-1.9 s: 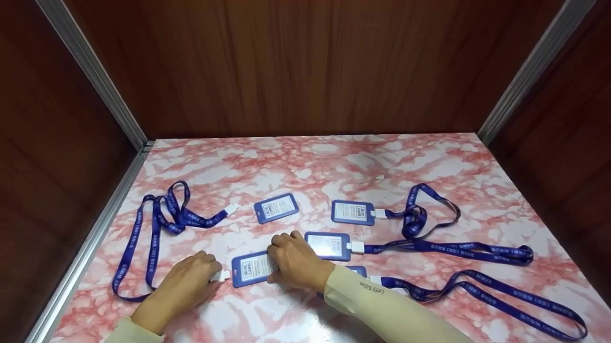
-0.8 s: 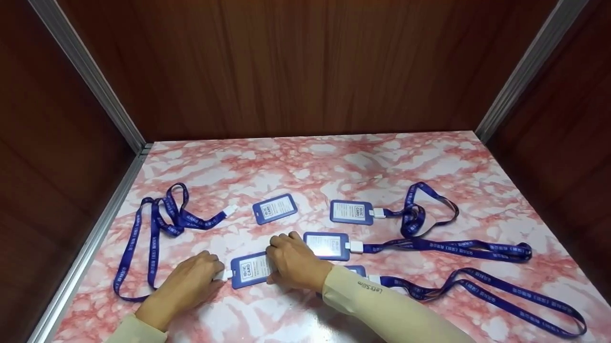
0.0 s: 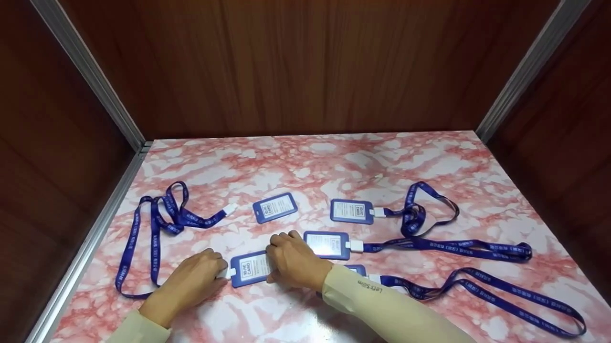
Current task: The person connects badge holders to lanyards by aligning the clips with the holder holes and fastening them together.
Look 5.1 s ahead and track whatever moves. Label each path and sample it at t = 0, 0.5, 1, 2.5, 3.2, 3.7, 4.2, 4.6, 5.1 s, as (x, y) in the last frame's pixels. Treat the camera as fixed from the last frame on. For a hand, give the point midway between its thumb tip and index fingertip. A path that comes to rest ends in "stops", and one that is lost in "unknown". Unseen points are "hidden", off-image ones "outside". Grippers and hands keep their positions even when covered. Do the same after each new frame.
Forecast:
left hand: (228, 277) (228, 277) (228, 277) (232, 257) (237, 230) (230, 214) (229, 209) (234, 209) (234, 209)
right hand: (275, 265) (275, 267) (275, 267) (273, 258) (280, 260) (283, 262) stops

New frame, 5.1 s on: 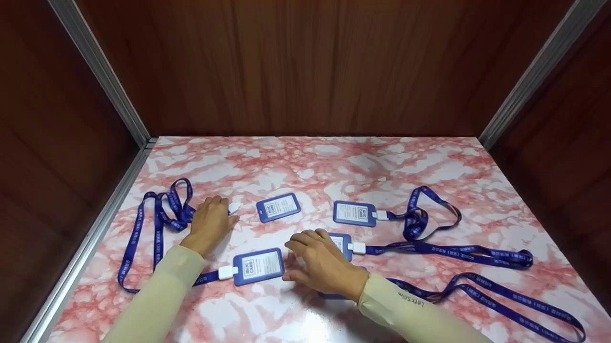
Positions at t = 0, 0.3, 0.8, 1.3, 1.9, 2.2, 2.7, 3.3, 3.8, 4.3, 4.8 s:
left hand: (238, 207) (239, 207) (237, 208) (238, 208) (233, 212) (232, 216) (233, 221) (237, 225) stops
right hand: (290, 258) (290, 258) (289, 259) (289, 260) (287, 257) (287, 253) (290, 243) (289, 227) (291, 218) (290, 211) (290, 206)

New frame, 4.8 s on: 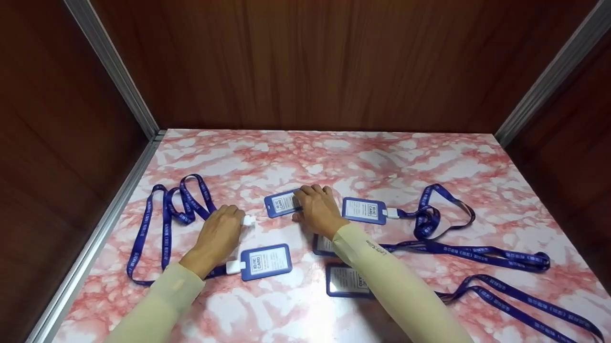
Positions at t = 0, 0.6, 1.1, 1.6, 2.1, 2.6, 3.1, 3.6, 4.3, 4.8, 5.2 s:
left hand: (249, 221) (250, 220) (249, 219) (250, 219) (252, 217) (257, 217) (257, 217) (259, 216) stops

